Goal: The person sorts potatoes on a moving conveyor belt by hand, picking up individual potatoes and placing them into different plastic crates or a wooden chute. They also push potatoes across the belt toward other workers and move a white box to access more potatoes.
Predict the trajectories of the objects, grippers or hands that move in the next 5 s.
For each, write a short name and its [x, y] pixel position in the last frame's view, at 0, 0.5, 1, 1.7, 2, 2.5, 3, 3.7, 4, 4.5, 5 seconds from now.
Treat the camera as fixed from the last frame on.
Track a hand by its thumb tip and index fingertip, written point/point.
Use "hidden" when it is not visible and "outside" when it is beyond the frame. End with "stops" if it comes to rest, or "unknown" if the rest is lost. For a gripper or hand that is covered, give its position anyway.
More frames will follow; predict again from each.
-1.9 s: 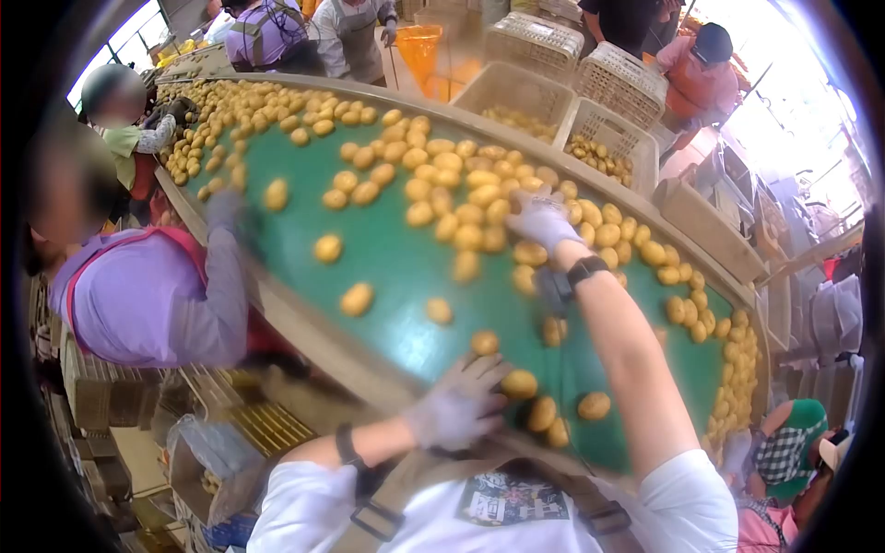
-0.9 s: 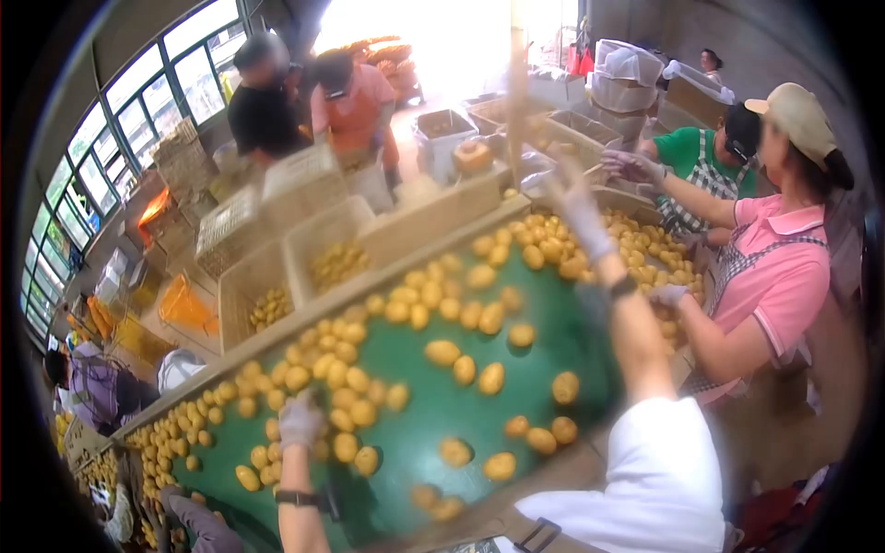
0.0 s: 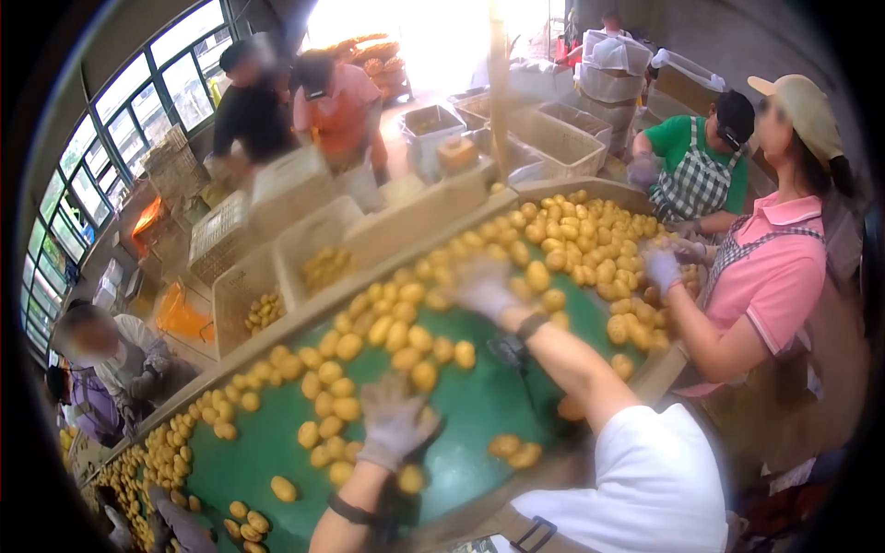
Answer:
small bunch of yellow potatoes: hidden hidden hidden hidden [469, 364] [511, 320] [594, 87] hidden hidden hidden hidden
left hand: [433, 423]/[424, 403] [292, 502]/[283, 487] [326, 537]/[309, 519] [343, 520]/[328, 499] [357, 527]/[343, 506] [384, 524]/[373, 499] [385, 527]/[367, 503] [473, 476]/[476, 439] unknown
right hand: [447, 291]/[458, 264] [416, 351]/[409, 332] [418, 314]/[408, 299] [428, 315]/[418, 305] [473, 377]/[462, 357] [506, 334]/[499, 306] [580, 113]/[597, 93] [413, 432]/[397, 401] unknown

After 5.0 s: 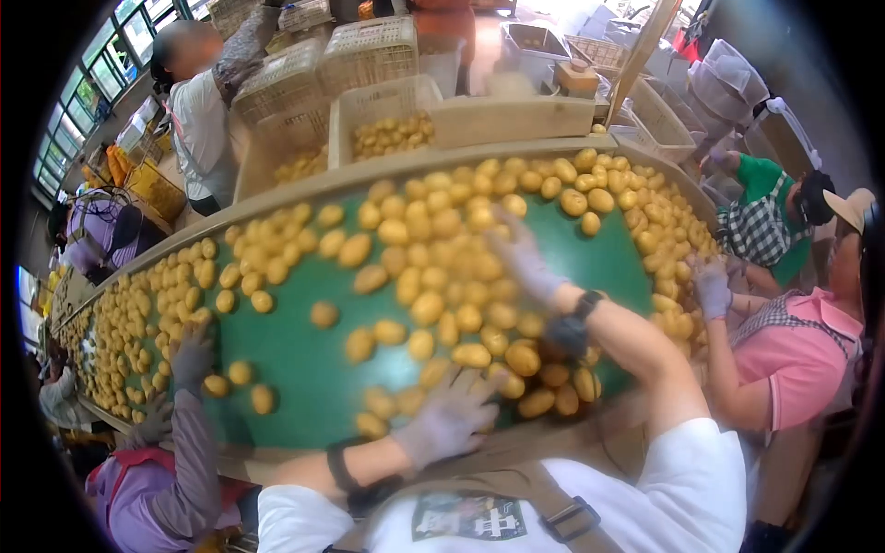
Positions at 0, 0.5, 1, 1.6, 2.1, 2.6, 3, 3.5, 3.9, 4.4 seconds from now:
yellow potato: hidden hidden hidden hidden [454, 343] [772, 213] hidden hidden hidden hidden
left hand: [482, 435]/[501, 407] [231, 441]/[214, 420] [403, 362]/[404, 327] [426, 287]/[439, 272] [326, 409]/[315, 380] [291, 501]/[286, 489] [284, 476]/[290, 465] [341, 457]/[345, 458] [439, 410]/[437, 405] [482, 410]/[485, 384]
right hand: [486, 235]/[495, 209] [357, 338]/[333, 317] [589, 193]/[586, 178] [554, 193]/[546, 186] [459, 357]/[446, 327] [738, 222]/[731, 184] [586, 193]/[593, 177] [481, 208]/[475, 193] [541, 193]/[539, 141] [645, 203]/[646, 191]

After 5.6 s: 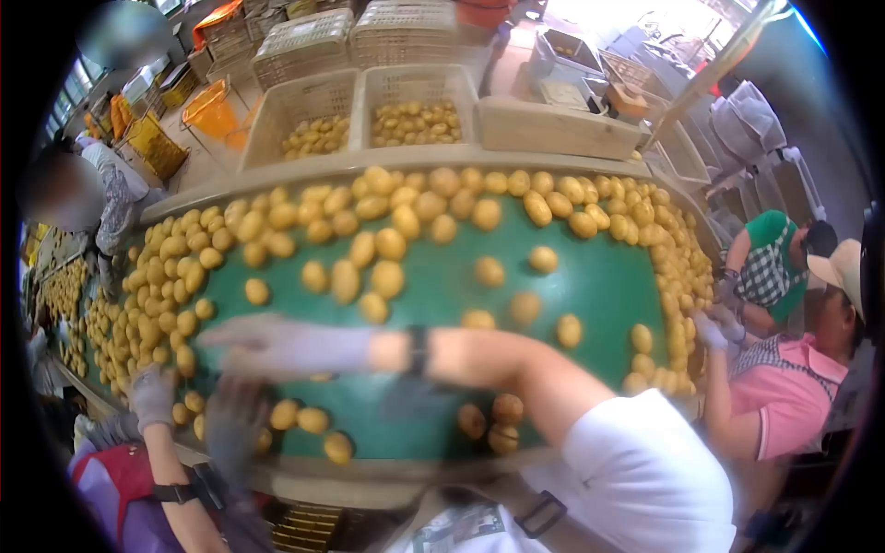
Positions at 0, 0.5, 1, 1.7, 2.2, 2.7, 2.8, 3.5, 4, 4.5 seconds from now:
pair of small yellow potatoes: hidden hidden hidden hidden hidden [361, 489] [315, 521] hidden hidden hidden
left hand: [168, 382]/[168, 371] [477, 292]/[488, 260] [392, 302]/[393, 276] [348, 456]/[346, 433] [300, 444]/[298, 430] [331, 475]/[352, 458] [292, 509]/[304, 501] [256, 470]/[264, 450] [309, 470]/[296, 448] [324, 473]/[335, 441]
right hand: [238, 358]/[218, 323] [650, 214]/[654, 205] [453, 236]/[459, 210] [523, 278]/[519, 266] [503, 222]/[500, 207] [499, 380]/[493, 334] [582, 339]/[590, 303] [455, 378]/[447, 344] [540, 209]/[529, 191] [430, 386]/[411, 351]

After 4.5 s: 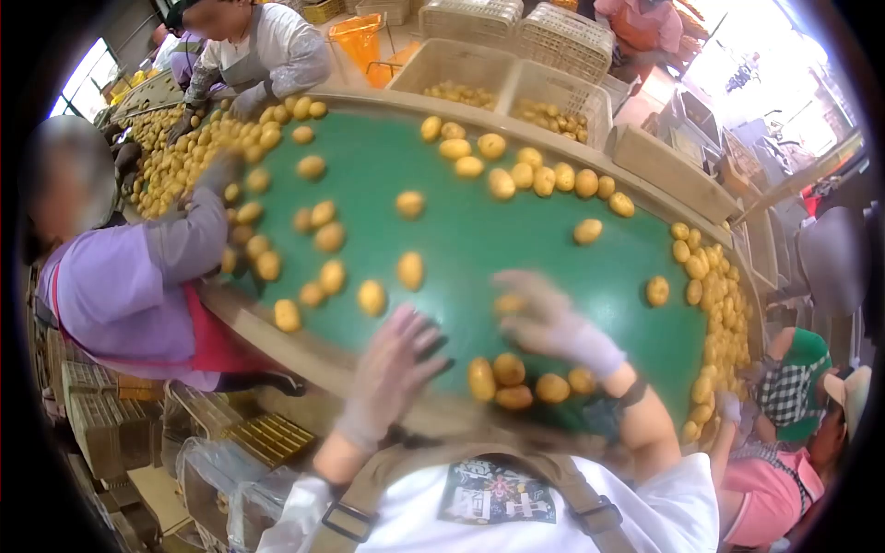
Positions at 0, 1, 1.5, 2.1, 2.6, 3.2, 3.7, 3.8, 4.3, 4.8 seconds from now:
oval yellow potato: hidden hidden hidden hidden [443, 273] [525, 280] [541, 55] [499, 61] hidden hidden
left hand: [391, 345]/[414, 323] [280, 339]/[270, 324] [371, 339]/[361, 315] [354, 344]/[351, 343] [432, 371]/[437, 357] [379, 357]/[376, 331] [415, 383]/[415, 358] [399, 380]/[397, 355] [481, 391]/[495, 364] [475, 387]/[485, 359]
right hand: [517, 313]/[514, 279] [566, 286]/[571, 254] [490, 287]/[489, 250] [468, 292]/[470, 279] [435, 291]/[443, 263] [514, 308]/[522, 265] [589, 154]/[627, 84] [632, 184]/[656, 132] [582, 337]/[594, 310] [651, 250]/[668, 242]

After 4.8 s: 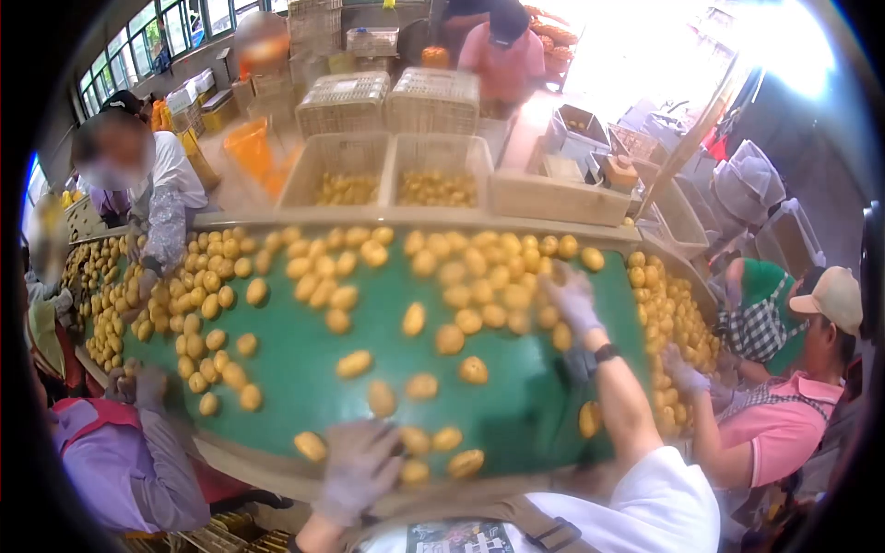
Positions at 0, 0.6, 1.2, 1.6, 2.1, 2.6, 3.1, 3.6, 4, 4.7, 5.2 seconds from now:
pair of large yellow potatoes: hidden hidden hidden hidden hidden hidden hidden hidden [558, 348] [804, 389] hidden
left hand: [399, 466]/[398, 439] [303, 427]/[293, 395] [390, 473]/[399, 445] [316, 421]/[323, 411] [234, 431]/[222, 404] [388, 453]/[396, 441] [293, 427]/[288, 410] [367, 466]/[364, 449] [292, 452]/[279, 434] [368, 437]/[356, 411] [384, 449]/[373, 422]
right hand: [542, 279]/[561, 264] [430, 288]/[445, 252] [561, 388]/[562, 370] [509, 311]/[515, 293] [457, 266]/[451, 248] [472, 256]/[475, 224] [442, 296]/[435, 260] [461, 368]/[457, 343] [546, 366]/[556, 335] [763, 367]/[809, 356] [617, 293]/[638, 277]

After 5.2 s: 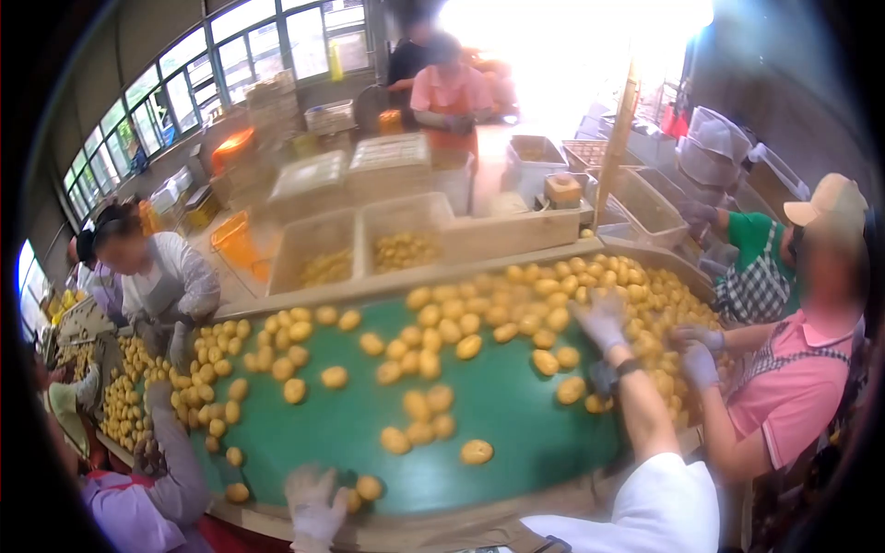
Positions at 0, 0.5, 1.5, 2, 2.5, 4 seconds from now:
left hand: [347, 495]/[335, 472] [369, 482]/[369, 470] [365, 479]/[363, 466] [292, 489]/[282, 471] [346, 431]/[346, 409] [313, 484]/[301, 461]
right hand: [570, 308]/[591, 285] [409, 404]/[402, 377] [408, 387]/[401, 365] [381, 389]/[374, 369] [431, 378]/[430, 361] [620, 242]/[637, 212]

